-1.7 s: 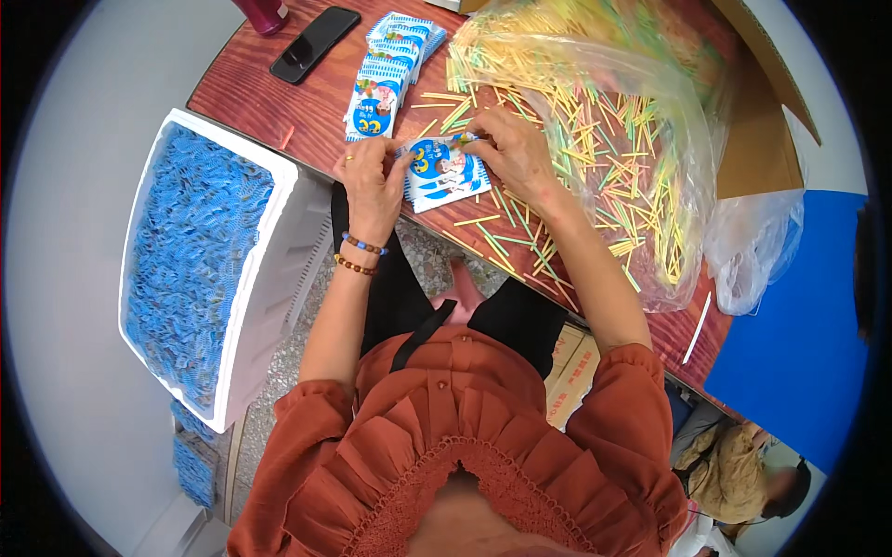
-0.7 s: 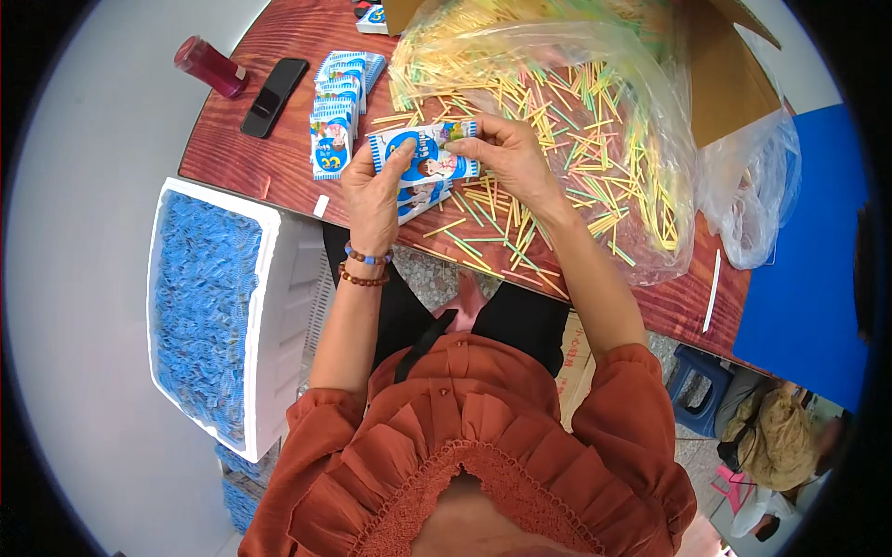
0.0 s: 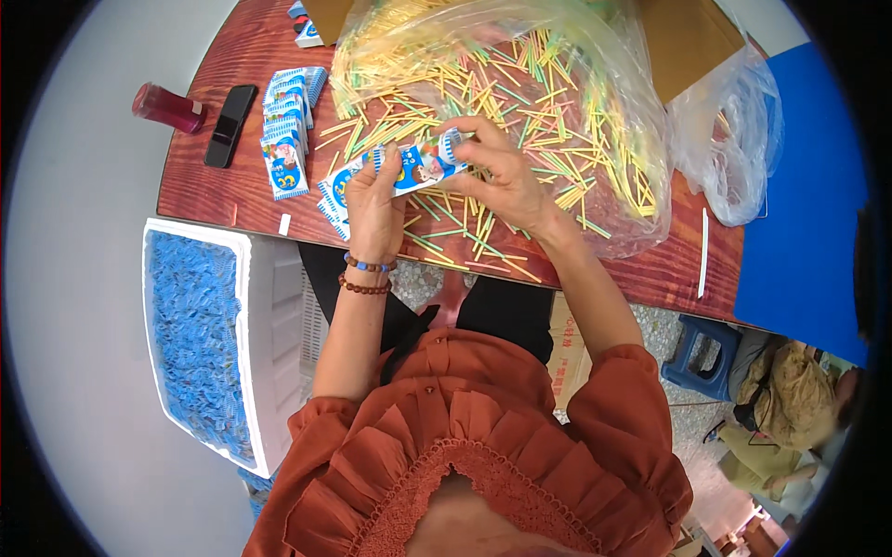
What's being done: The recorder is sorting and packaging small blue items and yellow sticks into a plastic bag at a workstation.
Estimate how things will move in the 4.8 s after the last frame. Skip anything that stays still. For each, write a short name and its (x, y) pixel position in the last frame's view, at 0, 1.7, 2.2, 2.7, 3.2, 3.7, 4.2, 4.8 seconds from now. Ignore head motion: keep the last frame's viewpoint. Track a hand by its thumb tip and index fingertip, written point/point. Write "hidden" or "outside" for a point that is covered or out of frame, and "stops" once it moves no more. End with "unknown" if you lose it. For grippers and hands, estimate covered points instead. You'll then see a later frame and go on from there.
blue and white candy pouch: (415, 164) (405, 167) (439, 158) (468, 154) (468, 147) (459, 133) (469, 109) (421, 96)
bunch of yellow and green sticks: hidden hidden (577, 141) (585, 122) (564, 110) (506, 95) hidden hidden
left hand: (386, 151)/(407, 151) (372, 155)/(391, 156) (405, 146)/(425, 147) (429, 140)/(452, 144) (433, 137)/(459, 139) (424, 129)/(451, 126) (436, 109)/(462, 95) (394, 114)/(413, 92)
right hand: (448, 182)/(444, 161) (548, 163)/(546, 136) (580, 129)/(583, 110) (581, 110)/(576, 99) (579, 97)/(562, 91) (514, 95)/(496, 93) (518, 75)/(494, 50) (533, 73)/(514, 62)

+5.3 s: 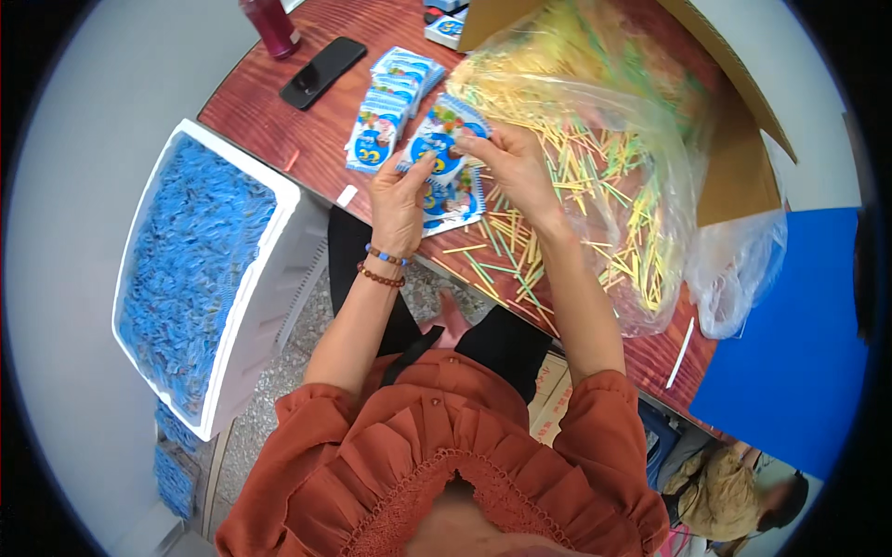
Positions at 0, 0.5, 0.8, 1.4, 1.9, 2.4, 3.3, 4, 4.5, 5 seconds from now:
blue and white candy pouch: (443, 138) (371, 145) stops
blue and white candy pouch: (450, 195) (450, 195) (446, 196) (462, 188) (492, 195) (511, 195) (504, 191) (494, 189) (531, 182) (634, 170)
bunch of yellow and green sticks: hidden hidden hidden hidden hidden hidden hidden (623, 145) (634, 172) (594, 203)
left hand: (427, 157)/(429, 147) (382, 177)/(360, 148) (429, 193)/(416, 169) (444, 180)/(442, 176) (471, 184)/(473, 178) (469, 172)/(484, 180) (461, 175)/(477, 183) (459, 177)/(473, 184) (490, 170)/(507, 176) (605, 145)/(612, 155)
right hand: (463, 135)/(452, 135) (455, 123)/(468, 122) (609, 186)/(615, 184) (478, 183)/(477, 179) (504, 193)/(499, 187) (535, 221)/(536, 195) (621, 149)/(629, 160) (614, 154)/(618, 160) (631, 177)/(623, 178) (584, 191)/(574, 203)

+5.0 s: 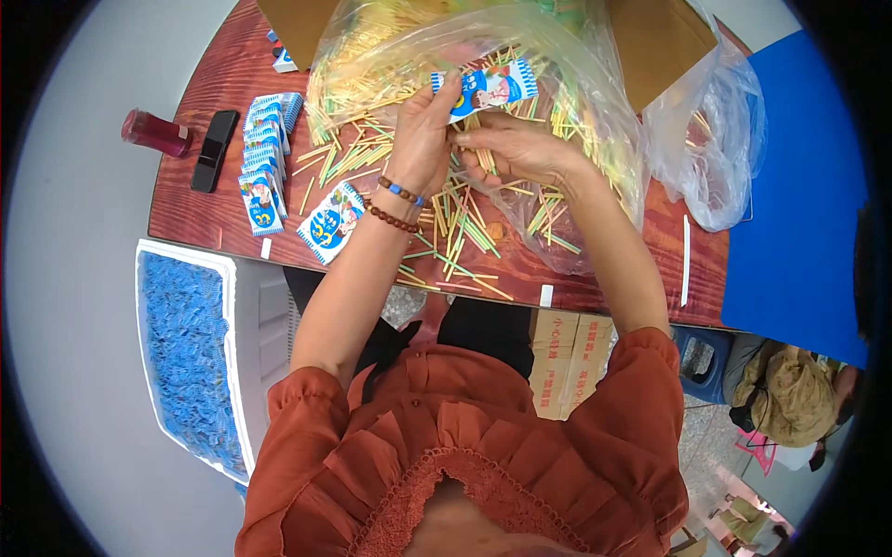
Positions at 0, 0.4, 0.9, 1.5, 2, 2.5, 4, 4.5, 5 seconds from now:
blue and white candy pouch: (485, 89) (405, 96) (382, 130) (370, 138) (353, 138) (266, 197) hidden hidden hidden
stack of filled blue and white pouches: (265, 153) (265, 153) (265, 153) (265, 153) (265, 153) (265, 153) (248, 205) (129, 275) (148, 255)
bunch of yellow and green sticks: (479, 145) (471, 116) (467, 78) hidden hidden hidden hidden hidden hidden
left hand: (451, 80)/(470, 84) (384, 109)/(424, 97) (350, 132)/(369, 117) (344, 139)/(364, 129) (315, 146)/(341, 122) (255, 226)/(248, 213) (286, 206)/(241, 202) (152, 271)/(127, 273) (167, 259)/(146, 258)
right hand: (458, 139)/(460, 155) (467, 99)/(434, 117) (462, 61)/(414, 74) (391, 101)/(383, 68) (360, 119)/(378, 69) (279, 171)/(275, 177) (261, 202)/(257, 186) (133, 269)/(134, 263) (150, 240)/(157, 232)

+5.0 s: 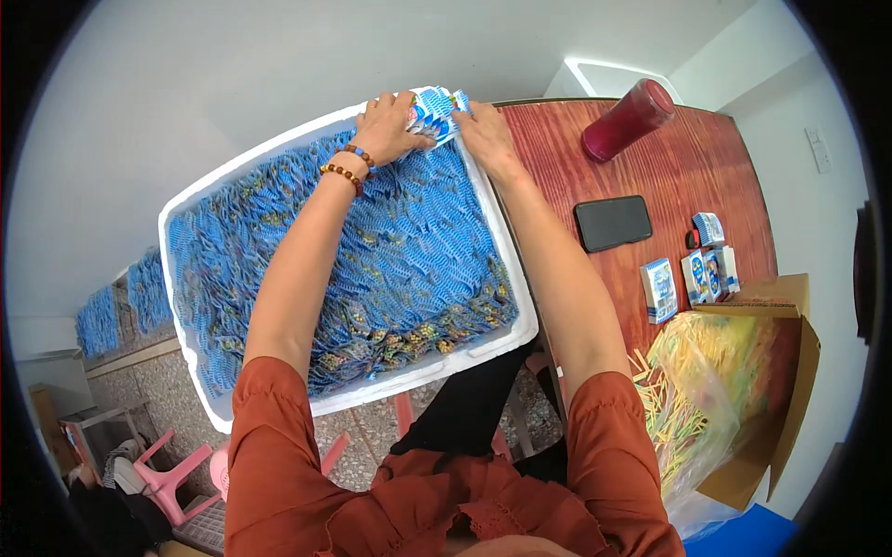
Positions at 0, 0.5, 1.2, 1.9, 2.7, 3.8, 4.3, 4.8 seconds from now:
blue and white candy pouch: (611, 425) (611, 425) (611, 425) (611, 425) (611, 425) (611, 425) (604, 412) (642, 428)
stack of filled blue and white pouches: (436, 116) (423, 112) (419, 117) (410, 122) (408, 119) (411, 128) stops
left hand: (432, 145)/(413, 98) (421, 138)/(407, 93) (421, 151)/(395, 94) (376, 161)/(383, 124) (365, 149)/(366, 128) (586, 320)/(594, 305) (595, 390)/(599, 372) (624, 399)/(621, 392)
right hand: (454, 109)/(459, 111) (436, 104)/(442, 106) (430, 123)/(448, 91) (410, 140)/(402, 108) (418, 172)/(402, 133) (642, 410)/(639, 411) (615, 394)/(622, 395) (644, 414)/(643, 408)

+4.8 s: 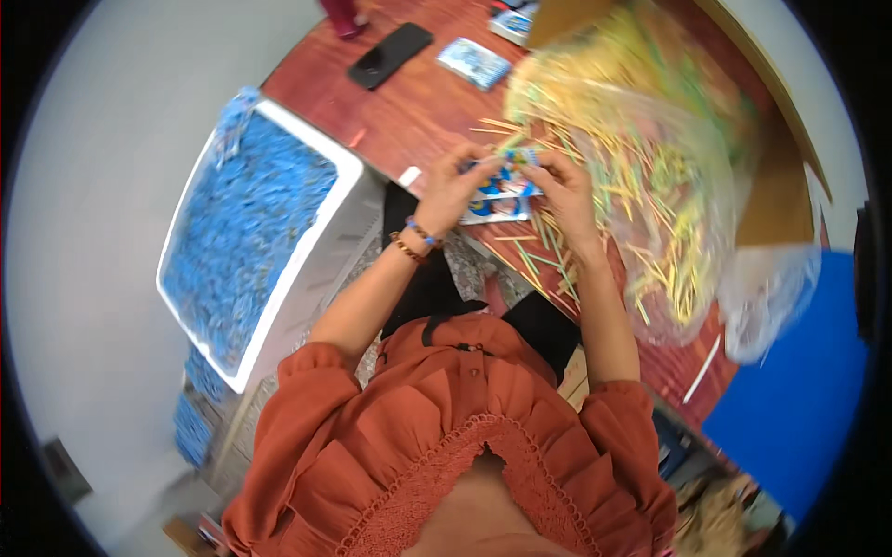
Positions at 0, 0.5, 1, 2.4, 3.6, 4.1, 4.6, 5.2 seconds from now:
blue and white candy pouch: (502, 173) (550, 192) (557, 202) (564, 207) (554, 206) (553, 203) (562, 210) (585, 217)
bunch of yellow and green sticks: hidden hidden hidden hidden hidden (699, 240) (683, 234) (677, 238)
left hand: (496, 169)/(495, 165) (531, 181)/(535, 177) (540, 181)/(548, 187) (544, 179)/(553, 201) (532, 181)/(541, 197) (527, 177)/(539, 196) (538, 184)/(547, 202) (553, 186)/(567, 206)
right hand: (530, 168)/(524, 164) (582, 198)/(580, 193) (579, 207)/(575, 217) (694, 212)/(691, 207) (685, 230)/(685, 231) (691, 241)/(689, 240) (664, 241)/(665, 229) (686, 233)/(670, 219)

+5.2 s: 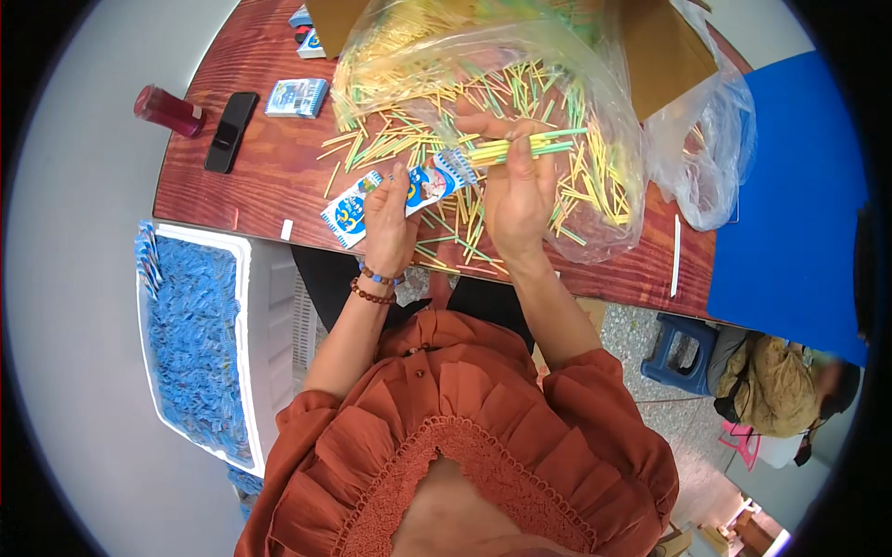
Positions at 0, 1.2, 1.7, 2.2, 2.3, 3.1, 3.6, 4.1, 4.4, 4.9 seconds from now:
blue and white candy pouch: (432, 181) (359, 142) (293, 115) stops
blue and white candy pouch: (351, 212) (351, 212) (351, 212) (355, 205) (357, 205) (357, 187) (372, 186) (388, 180) (415, 190) (417, 180)
left hand: (395, 169)/(419, 179) (349, 160)/(363, 144) (278, 158)/(272, 152) (361, 212)/(340, 199) (361, 208)/(338, 198) (343, 178)/(342, 176) (352, 177)/(361, 174) (361, 171)/(383, 173) (387, 175)/(402, 182) (387, 172)/(404, 189)
right hand: (526, 136)/(502, 132) (383, 131)/(377, 124) (312, 99)/(321, 103) (377, 188)/(392, 172) (377, 184)/(389, 173) (378, 168)/(378, 163) (395, 168)/(394, 172) (424, 186)/(414, 163) (427, 216)/(409, 201) (481, 190)/(467, 178)

